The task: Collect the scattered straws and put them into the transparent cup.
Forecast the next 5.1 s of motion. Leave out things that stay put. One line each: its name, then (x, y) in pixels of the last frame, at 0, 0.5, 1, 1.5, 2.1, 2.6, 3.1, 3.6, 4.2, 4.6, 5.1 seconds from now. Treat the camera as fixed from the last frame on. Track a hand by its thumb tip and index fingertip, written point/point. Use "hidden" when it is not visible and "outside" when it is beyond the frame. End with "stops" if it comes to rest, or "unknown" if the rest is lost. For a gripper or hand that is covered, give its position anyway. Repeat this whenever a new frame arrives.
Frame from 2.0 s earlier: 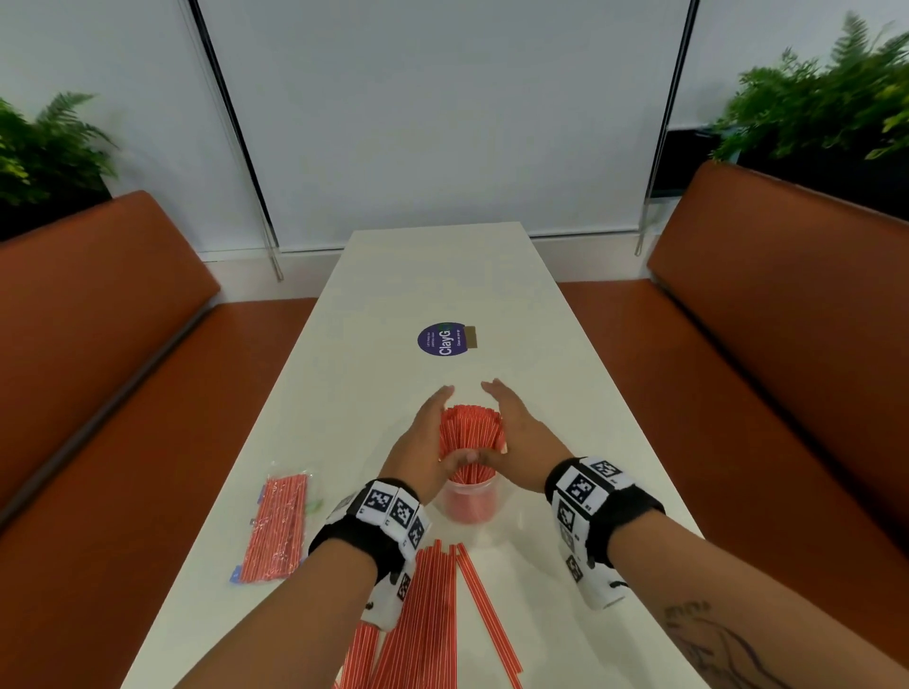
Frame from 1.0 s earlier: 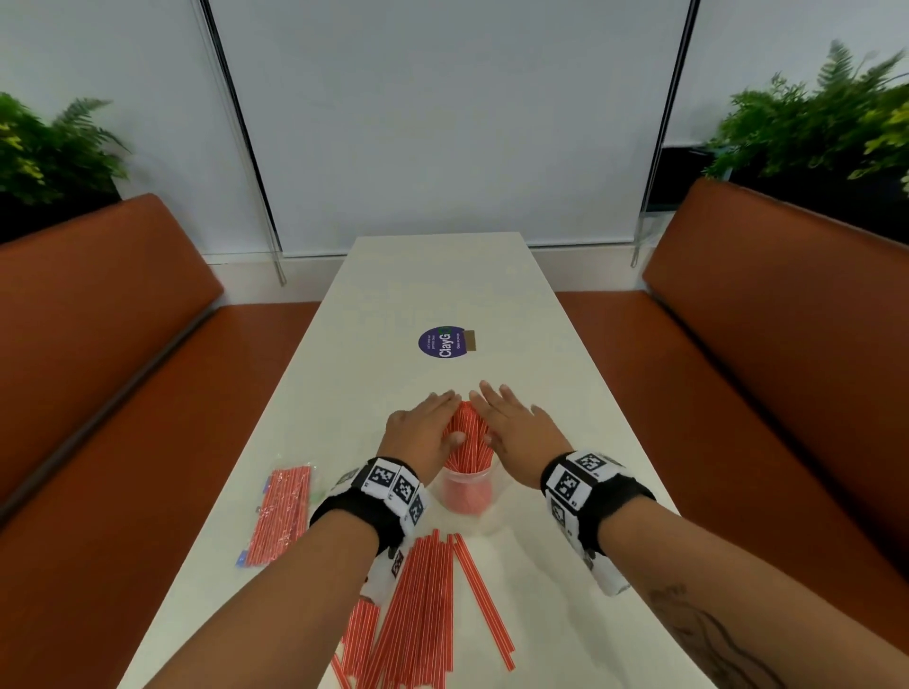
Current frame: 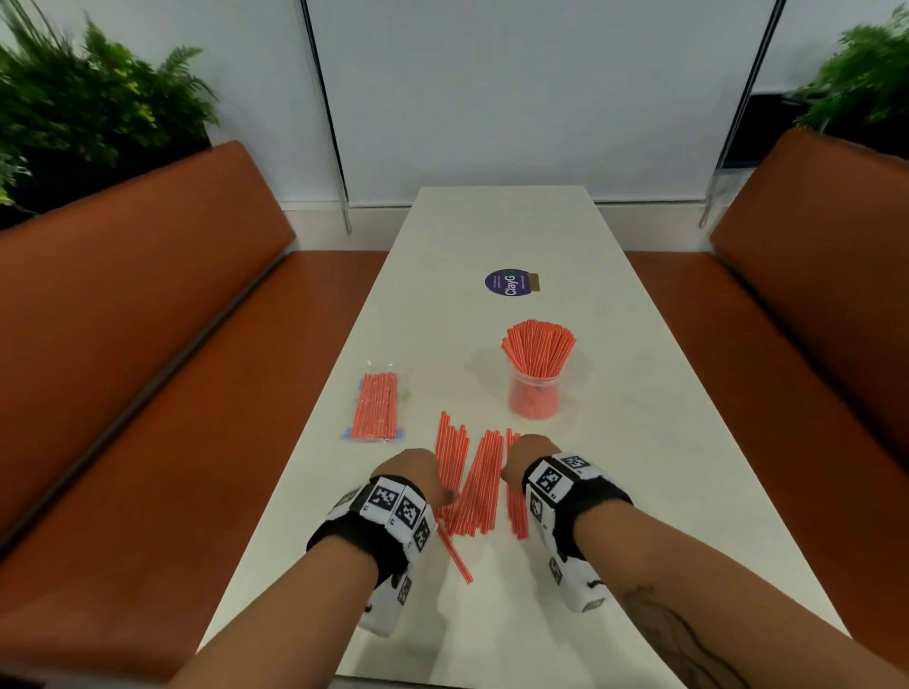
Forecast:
large bunch of red straws: (479, 483) (482, 482) (466, 434) (468, 420) (480, 379) (524, 304) hidden hidden hidden hidden hidden
small bunch of red straws: (514, 486) (508, 455) (521, 420) (535, 381) hidden hidden hidden hidden hidden hidden hidden
few red straws: hidden hidden (523, 487) (523, 487) (523, 487) (523, 487) (523, 487) (523, 487) (523, 487) (502, 475) (491, 446)
thin bunch of red straws: (450, 457) (450, 457) (450, 457) (450, 457) (450, 457) (450, 457) (450, 457) (450, 457) (450, 457) (450, 457) (455, 434)
single red straw: (454, 554) (454, 554) (454, 554) (454, 554) (454, 554) (454, 554) (454, 554) (454, 554) (454, 554) (454, 554) (422, 551)
left hand: (453, 492)/(426, 498) (485, 482)/(461, 485) (484, 447)/(474, 444) (474, 450)/(468, 450) (487, 371)/(490, 373) (542, 299)/(537, 299) (517, 311)/(509, 278) (521, 345)/(522, 307) (453, 374)/(434, 395) (443, 471)/(409, 480) (431, 482)/(422, 482)
right hand: (511, 467)/(519, 472) (531, 492)/(530, 486) unknown

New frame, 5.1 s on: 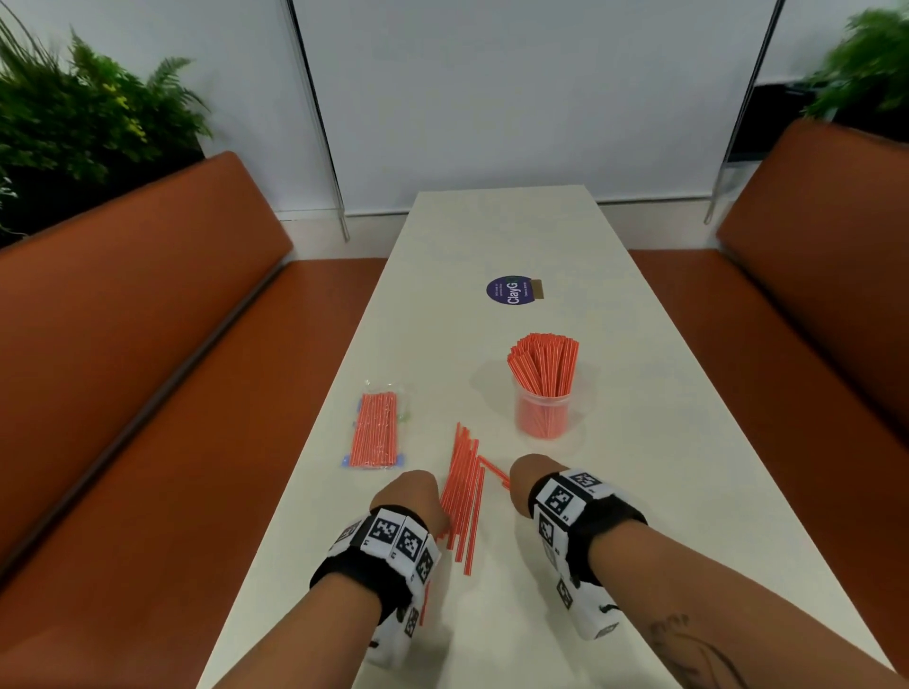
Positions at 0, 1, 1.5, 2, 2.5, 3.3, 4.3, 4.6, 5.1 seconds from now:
few red straws: (497, 473) (483, 459) (498, 436) (567, 302) hidden hidden hidden hidden hidden
thin bunch of red straws: (457, 480) (487, 473) (475, 460) (467, 447) (510, 371) (602, 336) hidden hidden hidden
handful of red straws: (470, 514) (479, 520) (482, 498) (482, 498) (482, 498) (482, 498) (485, 502) (491, 511) (462, 481)
single red straw: (425, 604) (453, 604) (468, 605) (468, 605) (468, 605) (468, 605) (452, 546) (497, 557) hidden
left hand: (435, 514)/(425, 515) (463, 490)/(455, 498) (453, 484)/(451, 492) (453, 476)/(445, 484) (493, 410)/(494, 418) (496, 437)/(485, 427) (457, 518)/(434, 512) (466, 490)/(460, 492) (456, 499)/(465, 497)
right hand: (528, 491)/(534, 503) (502, 488)/(502, 497) (511, 452)/(508, 453) (553, 303)/(555, 327) (572, 333)/(596, 301) (568, 352)/(572, 366) (502, 507)/(481, 504) (475, 513)/(505, 504) (489, 500)/(493, 517)

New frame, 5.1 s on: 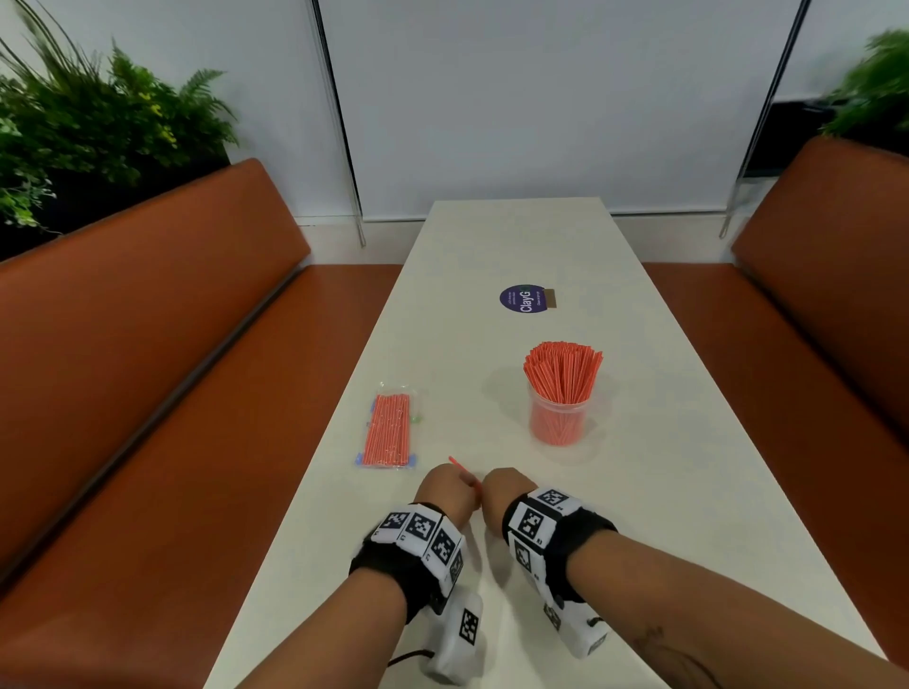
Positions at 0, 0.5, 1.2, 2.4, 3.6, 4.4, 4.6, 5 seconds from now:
handful of red straws: (473, 482) (505, 470) (576, 318) hidden hidden hidden hidden hidden
left hand: (466, 499)/(474, 498) (503, 478)/(491, 464) (553, 327)/(571, 283) (555, 365)/(509, 325) (544, 367)/(543, 322) (558, 362)/(548, 342) (560, 348)/(549, 337) (568, 368)/(562, 332)
right hand: (498, 502)/(502, 518) (515, 493)/(514, 487) (563, 333)/(560, 343) (597, 354)/(593, 349) (579, 362)/(583, 322) (555, 379)/(561, 356) (548, 362)/(569, 357) (563, 381)/(565, 332)

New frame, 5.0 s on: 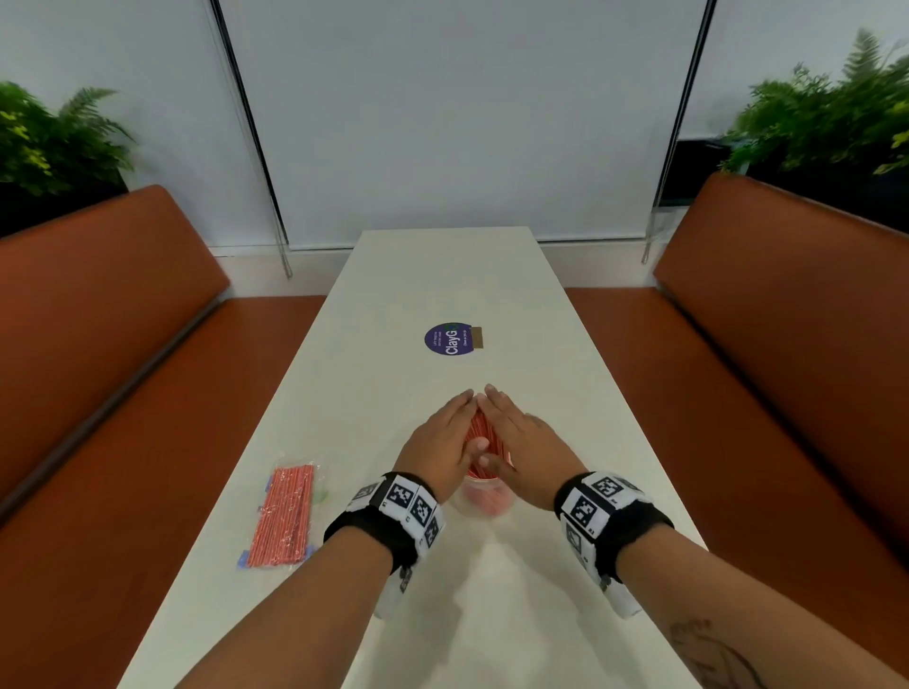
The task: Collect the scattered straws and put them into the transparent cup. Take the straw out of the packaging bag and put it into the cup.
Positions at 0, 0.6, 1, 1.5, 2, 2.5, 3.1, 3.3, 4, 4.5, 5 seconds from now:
clear plastic packaging bag: (283, 514) (283, 514) (283, 514) (264, 523) (272, 545) (407, 544) (446, 583) (443, 586) (443, 600) (436, 614) (434, 631)
bundle of red striped straws: (283, 516) (283, 516) (283, 516) (262, 523) (266, 543) (406, 542) (455, 566) (454, 568) (456, 583) (470, 589) (481, 587)
left hand: (483, 433)/(477, 390) (453, 471)/(438, 443) (361, 456)/(366, 443) (263, 512)/(247, 518) (295, 521)/(295, 527) (399, 515)/(417, 510) (445, 547)/(451, 563) (449, 550)/(448, 571) (445, 558)/(447, 559) (453, 619)/(461, 574) (454, 624)/(462, 593)
right hand: (478, 449)/(479, 391) (492, 446)/(500, 456) (462, 437)/(474, 438) (305, 518)/(331, 506) (335, 539)/(325, 532) (459, 506)/(456, 500) (498, 552)/(487, 567) (491, 560)/(482, 563) (460, 524)/(466, 528) (488, 514)/(495, 523) (502, 510)/(507, 522)

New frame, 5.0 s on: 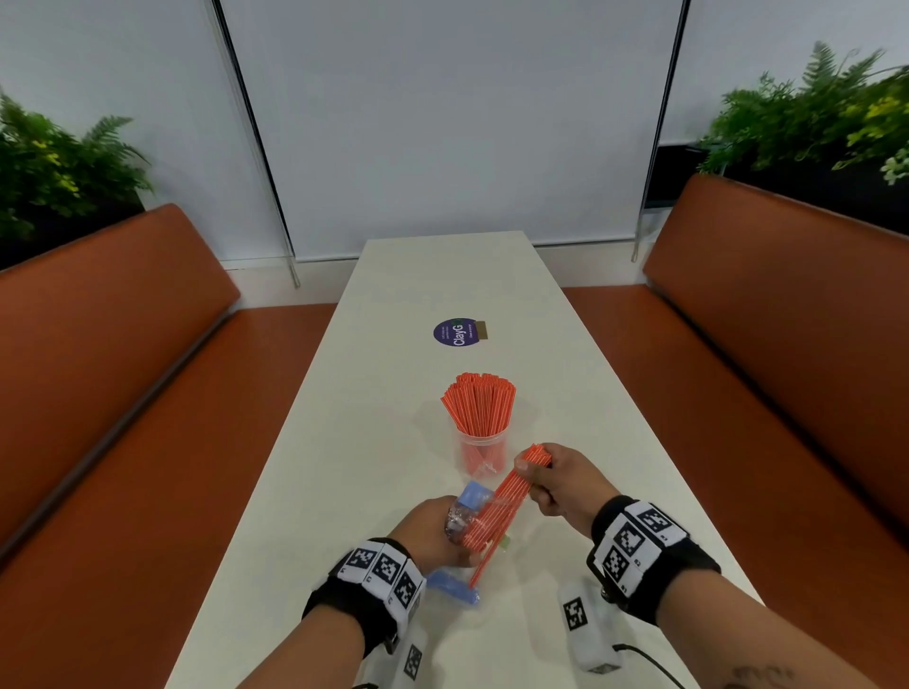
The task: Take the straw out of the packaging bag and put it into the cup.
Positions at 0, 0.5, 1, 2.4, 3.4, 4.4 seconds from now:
clear plastic packaging bag: (466, 544) (471, 566) (471, 554) (474, 510) (479, 545) (472, 548)
single red straw: (486, 560) (494, 576) (497, 561) (494, 519) (491, 393) hidden
left hand: (479, 556)/(484, 531) (486, 583)/(489, 541) (496, 567)/(498, 536) (493, 503)/(495, 479) (485, 521)/(457, 503) (488, 415)/(474, 374)
right hand: (515, 459)/(520, 468) (506, 480)/(515, 491) (506, 464)/(518, 471) (506, 459)/(508, 465) (498, 376)/(491, 381) (491, 415)/(486, 373)

